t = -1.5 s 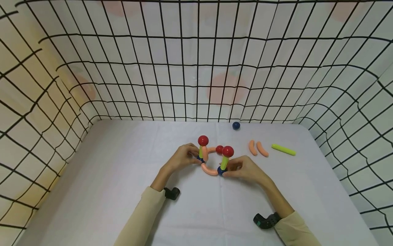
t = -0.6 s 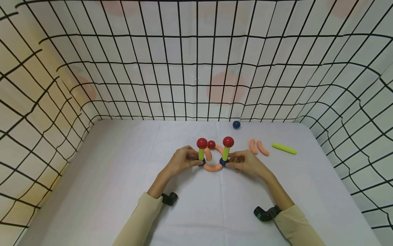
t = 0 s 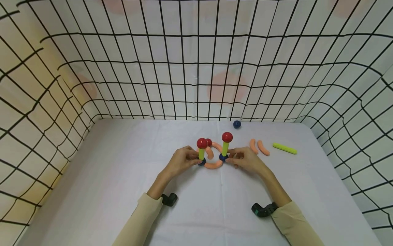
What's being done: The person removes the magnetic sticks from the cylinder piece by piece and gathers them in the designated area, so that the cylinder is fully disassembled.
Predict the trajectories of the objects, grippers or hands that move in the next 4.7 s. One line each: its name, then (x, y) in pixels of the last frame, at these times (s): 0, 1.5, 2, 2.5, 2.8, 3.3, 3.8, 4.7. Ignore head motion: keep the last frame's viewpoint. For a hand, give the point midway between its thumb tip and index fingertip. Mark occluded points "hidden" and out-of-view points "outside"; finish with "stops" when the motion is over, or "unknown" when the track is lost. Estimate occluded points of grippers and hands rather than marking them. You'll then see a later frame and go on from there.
curved orange magnetic stick: (209, 153) (209, 152) (211, 151) (217, 151) (240, 136) (253, 134) (246, 143) (246, 144)
left hand: (204, 159) (209, 145) stops
right hand: (229, 157) (212, 152) (214, 152) (220, 151) (241, 138) (256, 132) (249, 141) (249, 145)

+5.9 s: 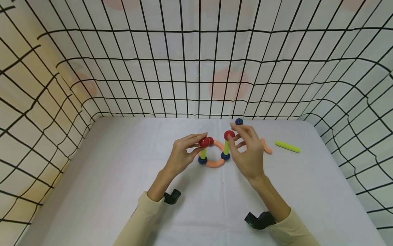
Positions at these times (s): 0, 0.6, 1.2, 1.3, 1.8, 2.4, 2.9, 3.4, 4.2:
red magnetic ball: (204, 142) (204, 142) (204, 142) (204, 143) (206, 141) (235, 121) (257, 113) (251, 122) (249, 122)
right hand: (232, 131) (204, 143) (204, 143) (205, 143) (206, 142) (237, 121) (258, 112) (252, 121) (251, 121)

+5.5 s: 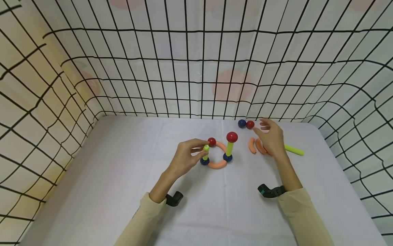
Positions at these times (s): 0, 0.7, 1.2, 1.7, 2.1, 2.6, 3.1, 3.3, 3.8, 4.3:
red magnetic ball: (232, 137) (232, 137) (232, 136) (232, 137) (231, 139) (225, 142) (219, 143) (218, 143) (218, 143) (222, 140)
straight lime green magnetic stick: (230, 149) (230, 149) (229, 149) (229, 148) (228, 151) (222, 154) (217, 155) stops
straight lime green magnetic stick: (206, 152) (206, 151) (206, 152) (206, 152) (203, 151) (199, 146) (195, 140) stops
left hand: (212, 149) (213, 148) (206, 157) (206, 158) (204, 157) (201, 153) (192, 147) (199, 146) (221, 147) (221, 148)
right hand: (259, 123) (244, 138) (233, 157) (232, 158) (232, 159) (226, 161) (223, 159) (226, 149) (221, 142) (224, 142)

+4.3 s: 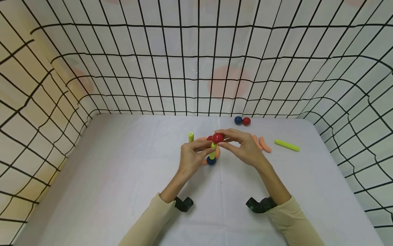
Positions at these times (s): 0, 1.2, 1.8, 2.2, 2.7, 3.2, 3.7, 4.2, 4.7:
red magnetic ball: (218, 138) (226, 120) (225, 119) (226, 118) (225, 118) (229, 122) stops
right hand: (220, 140) (228, 119) (227, 118) (228, 116) (231, 115) (235, 122) (234, 127) (233, 127) (219, 137)

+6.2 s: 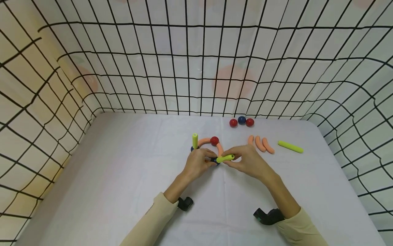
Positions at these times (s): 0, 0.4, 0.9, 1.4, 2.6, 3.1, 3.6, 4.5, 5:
straight lime green magnetic stick: (225, 159) (225, 159) (225, 160) (237, 150) (289, 147) (286, 148) (287, 147) stops
left hand: (219, 159) (220, 159) (220, 159) (220, 160) (220, 161) (220, 160) (220, 160) (216, 161) (194, 150)
right hand: (226, 160) (225, 161) (226, 161) (239, 150) (291, 146) (292, 149) (293, 148) (245, 145) (222, 160)

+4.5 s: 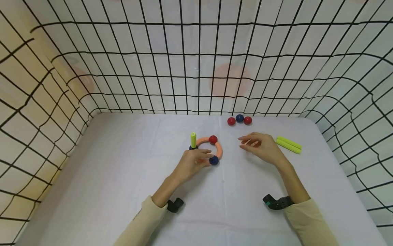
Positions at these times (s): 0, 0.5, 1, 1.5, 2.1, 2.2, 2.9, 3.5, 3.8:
straight lime green magnetic stick: (193, 140) (193, 140) (193, 140) (195, 142) (197, 144) (201, 148) (209, 153) (210, 154) (215, 155)
left hand: (215, 160) (192, 150) (194, 149) (194, 152) (197, 154) (199, 158) (206, 164) (208, 162) (209, 161)
right hand: (243, 143) (221, 159) (216, 160) (221, 155) (223, 151) (225, 150) (228, 145) (213, 151) (220, 153)

